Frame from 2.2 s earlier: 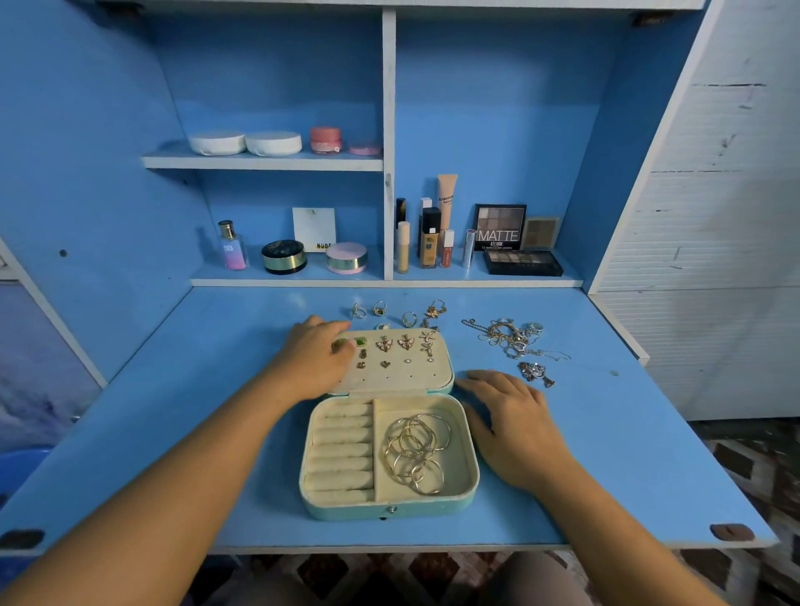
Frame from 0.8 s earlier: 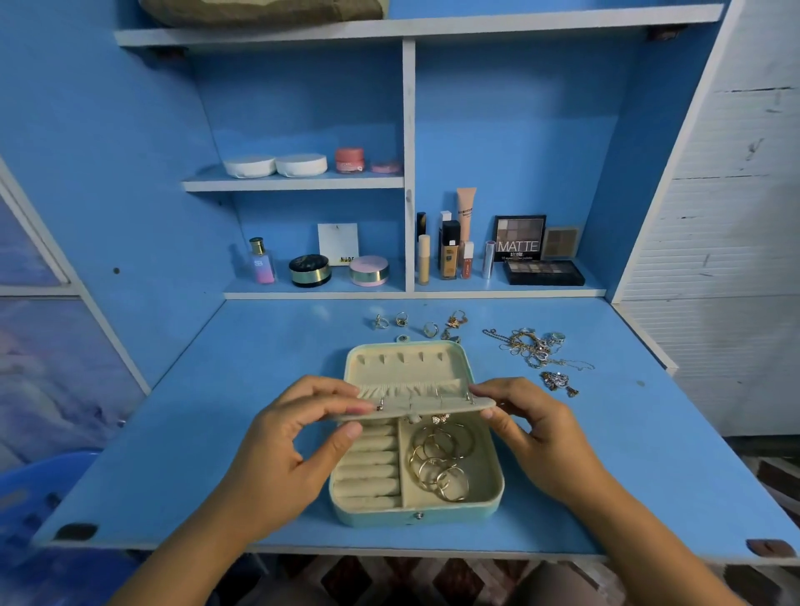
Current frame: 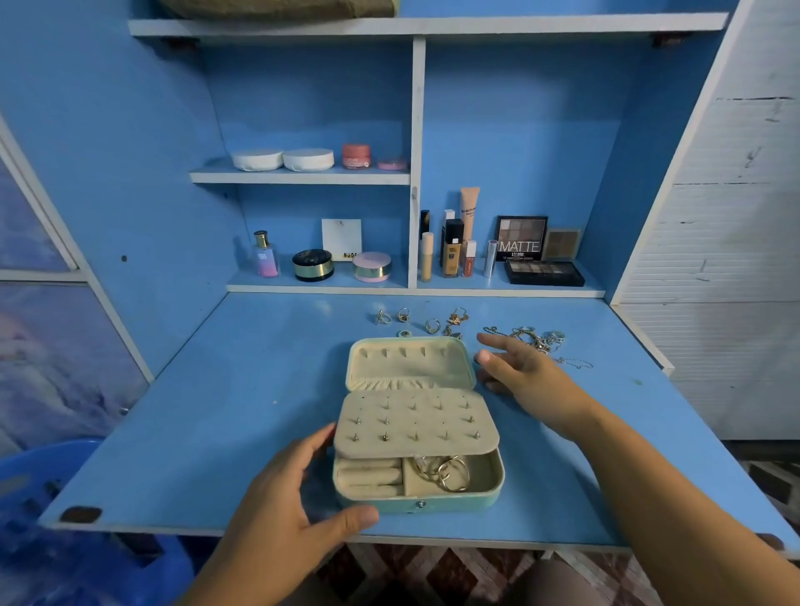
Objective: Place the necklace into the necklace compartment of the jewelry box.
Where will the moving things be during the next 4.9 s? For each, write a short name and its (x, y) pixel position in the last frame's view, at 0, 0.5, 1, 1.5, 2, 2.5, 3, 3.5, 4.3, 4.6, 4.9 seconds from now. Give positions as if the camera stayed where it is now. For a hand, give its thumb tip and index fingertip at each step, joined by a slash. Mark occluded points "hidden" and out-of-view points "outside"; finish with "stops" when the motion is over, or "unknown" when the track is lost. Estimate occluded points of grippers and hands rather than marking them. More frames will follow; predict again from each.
mint green jewelry box: (416, 425) (388, 417) (380, 426) (414, 411) (421, 412) (407, 432) (384, 437) (423, 425) (422, 419) (428, 428) (428, 428)
thin necklace with butterfly pendant: (458, 317) (458, 317) (458, 317) (458, 317) (458, 317) (458, 317) (458, 317) (458, 317) (459, 322) (464, 317) (476, 317)
left hand: (372, 524)/(339, 418) (318, 487)/(315, 401) (271, 427)/(283, 392) (357, 380)/(363, 362) (368, 376)/(351, 331) (357, 412)/(354, 357) (342, 481)/(333, 394) (399, 462)/(363, 377) (422, 362)/(416, 335) stops
right hand: (477, 355)/(470, 338) (453, 377)/(471, 318) (465, 448)/(484, 401) (472, 474)/(487, 400) (482, 463)/(503, 391) (475, 461)/(479, 420) (450, 389)/(433, 365) (454, 391)/(441, 362) (465, 315)/(466, 313) (478, 284)/(475, 293) (468, 268)/(463, 270)

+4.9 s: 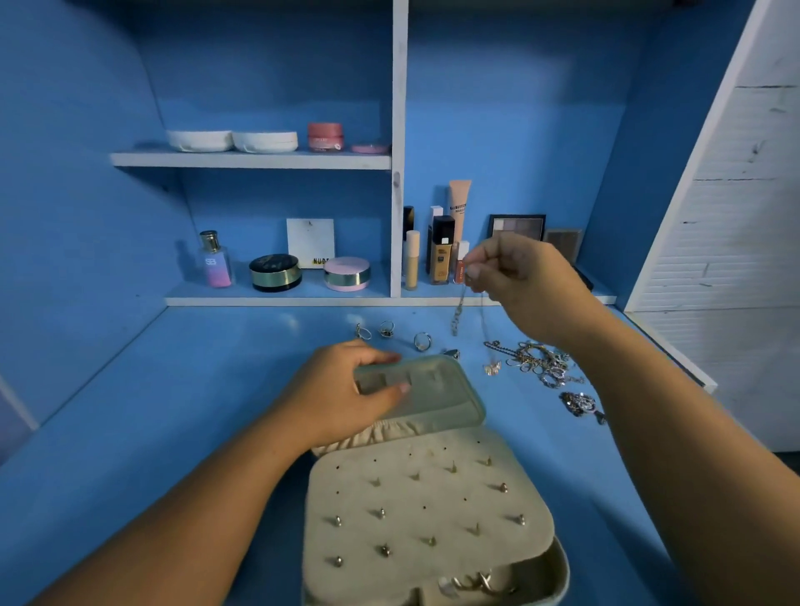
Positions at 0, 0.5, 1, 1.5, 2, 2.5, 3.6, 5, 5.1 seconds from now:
mint green jewelry box: (425, 481) (417, 472) stops
thin necklace with butterfly pendant: (481, 327) (418, 348) (412, 355) (412, 337) (406, 324) (414, 327) (421, 299) (395, 378) (361, 380)
left hand: (407, 384)/(399, 355) (404, 375)/(407, 349) (406, 381)/(418, 373) (369, 337)/(376, 348) (338, 302)/(344, 304) (320, 306)/(315, 290) (358, 296)/(365, 311) (381, 308)/(383, 285) (379, 304)/(381, 284)
right hand: (470, 264)/(464, 267) (422, 340)/(416, 328) (410, 350)/(406, 332) (430, 342)/(414, 329) (445, 328)/(428, 322) (452, 320)/(463, 336) (469, 282)/(463, 317) (396, 350)/(377, 333) (362, 382)/(348, 358)

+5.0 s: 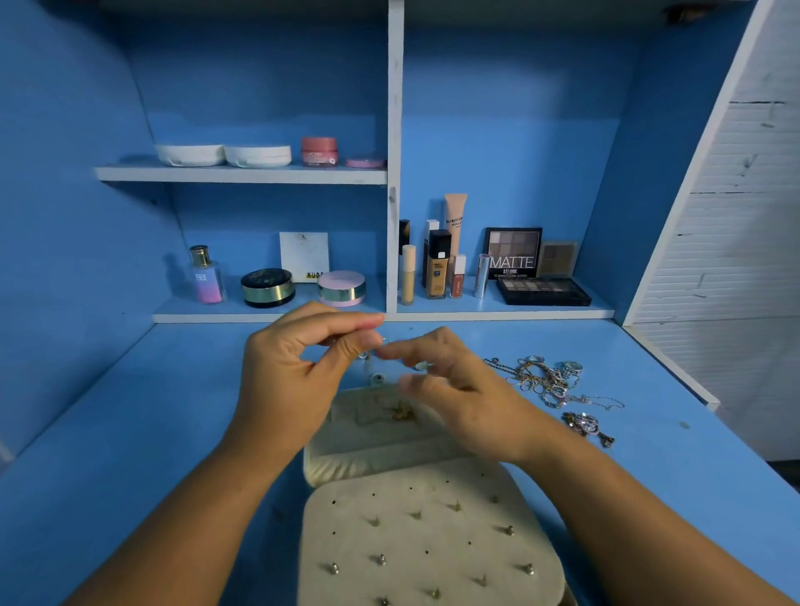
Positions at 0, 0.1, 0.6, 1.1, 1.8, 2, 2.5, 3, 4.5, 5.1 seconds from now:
thin necklace with butterfly pendant: (394, 406) (355, 409) (399, 352) (420, 396) (437, 325) (451, 317) (478, 322) (492, 334) (477, 398) (440, 407)
left hand: (378, 331)/(380, 308) (376, 327)/(379, 307) (306, 291)/(310, 292) (408, 369)/(424, 354) (400, 377)/(409, 383) (402, 383)/(407, 382) (410, 384)/(406, 385) (422, 380)/(426, 380) (450, 390)/(473, 385) (442, 397)/(439, 401)
right hand: (394, 374)/(374, 356) (358, 409)/(344, 383) (416, 333)/(402, 352) (420, 336)/(406, 353) (463, 304)/(449, 323) (474, 297)/(456, 316) (487, 303)/(482, 330) (493, 309)/(479, 326) (447, 334)/(444, 347) (445, 345)/(448, 357)

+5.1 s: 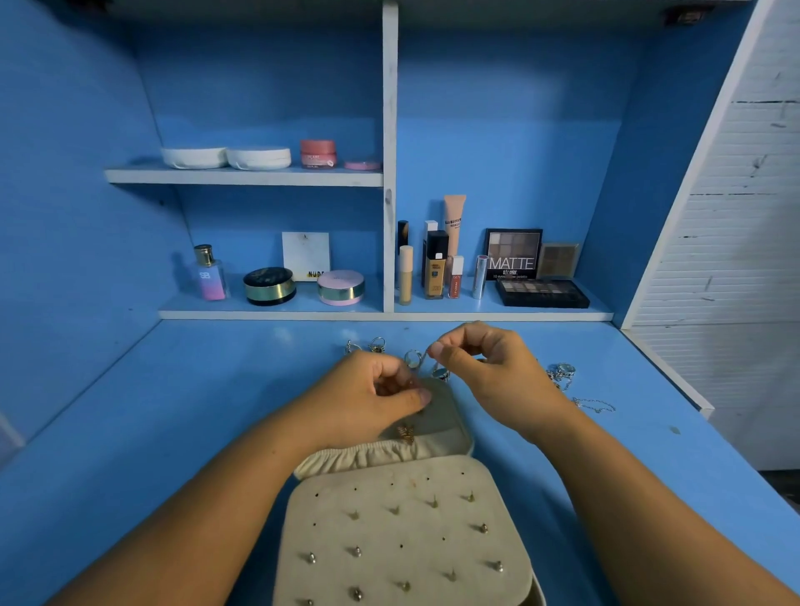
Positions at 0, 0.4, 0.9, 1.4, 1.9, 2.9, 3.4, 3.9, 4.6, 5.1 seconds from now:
thin necklace with butterfly pendant: (410, 406) (419, 411) (413, 418) (412, 402) (412, 402) (415, 384) (419, 414) stops
left hand: (429, 396)/(426, 400) (415, 401)/(411, 408) (427, 413)/(419, 421) (383, 389)/(383, 383) (362, 346)/(369, 348) (367, 403)/(369, 342) (364, 403)/(367, 341) (365, 405)/(365, 342) (369, 407)/(366, 343) (363, 413)/(363, 353)
right hand: (433, 345)/(435, 357) (433, 358)/(438, 367) (425, 381)/(435, 369) (433, 374)/(434, 370) (438, 343)/(446, 361) (403, 396)/(415, 343) (405, 405)/(411, 345) (404, 414)/(411, 349) (411, 416)/(411, 355) (466, 346)/(455, 329)

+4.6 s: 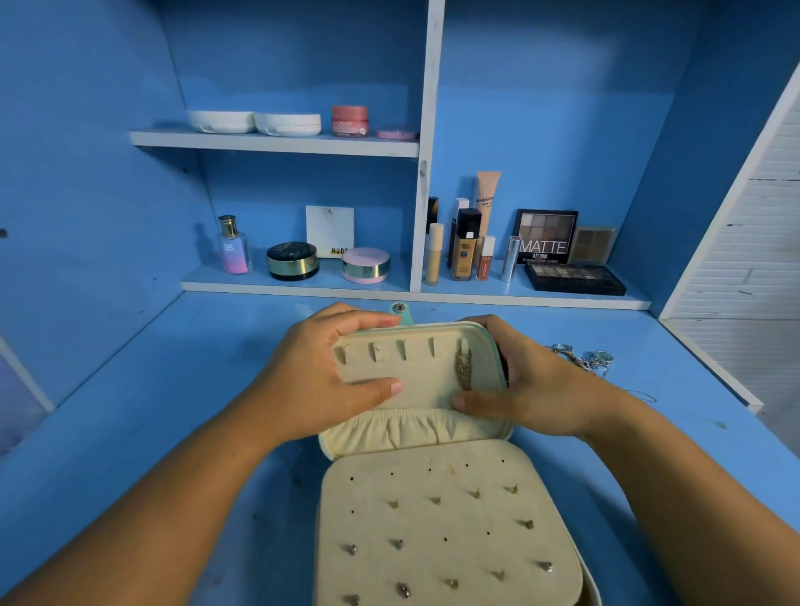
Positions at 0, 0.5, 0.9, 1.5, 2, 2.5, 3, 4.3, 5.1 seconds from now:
mint green jewelry box: (436, 470) (437, 472) (440, 479) (437, 480) (437, 481) (438, 481) (422, 477) (429, 483) (430, 485)
thin chain necklace: hidden hidden hidden hidden hidden hidden (568, 360) (558, 337) (567, 341)
left hand: (403, 387)/(402, 320) (396, 393)/(397, 331) (395, 409)/(397, 361) (399, 413)/(398, 360) (398, 414)/(400, 360) (398, 412)/(400, 360) (409, 411)/(399, 345) (426, 431)/(408, 348) (425, 431)/(407, 349)
right hand: (448, 398)/(447, 335) (504, 329)/(493, 311) (494, 353)/(484, 347) (489, 343)/(501, 354) (474, 368)/(461, 357) (486, 343)/(482, 333) (470, 359)/(462, 359) (577, 298)/(569, 307) (584, 292)/(575, 273)

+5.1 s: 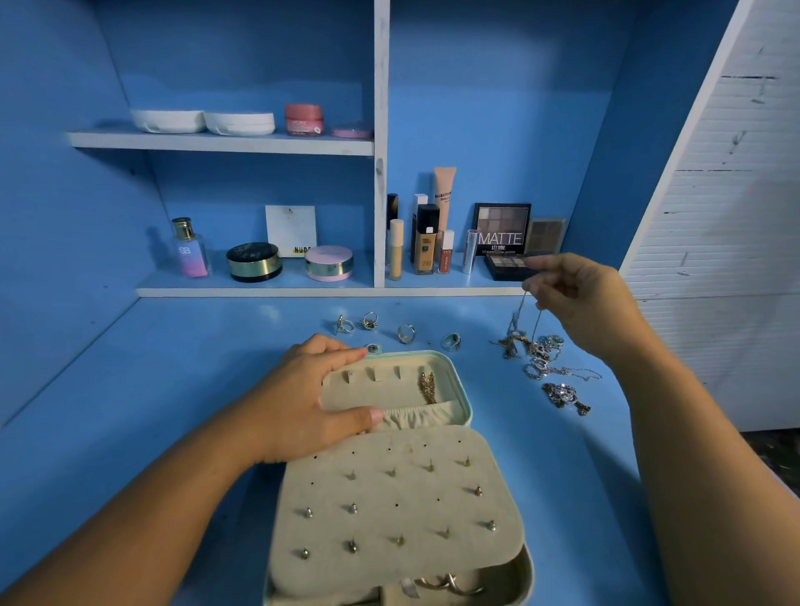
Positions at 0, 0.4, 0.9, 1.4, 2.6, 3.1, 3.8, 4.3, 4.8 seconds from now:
thin chain necklace: (519, 327) (524, 317) (403, 346) (404, 324) (383, 371) (380, 372) (369, 368) (380, 367) (385, 371)
left hand: (387, 420)/(372, 344) (391, 415)/(370, 343) (402, 385)/(406, 348) (377, 354)/(384, 354) (359, 366)/(353, 379) (359, 367)/(352, 378) (359, 355)/(355, 362) (361, 360)/(369, 363) (365, 362)/(366, 368)
right hand: (534, 281)/(526, 263) (545, 249)/(545, 235) (411, 325)/(406, 308) (428, 308)/(421, 295) (409, 360)/(405, 356) (410, 365)/(399, 355) (379, 367)/(376, 365) (401, 342)/(396, 342) (416, 334)/(412, 330)

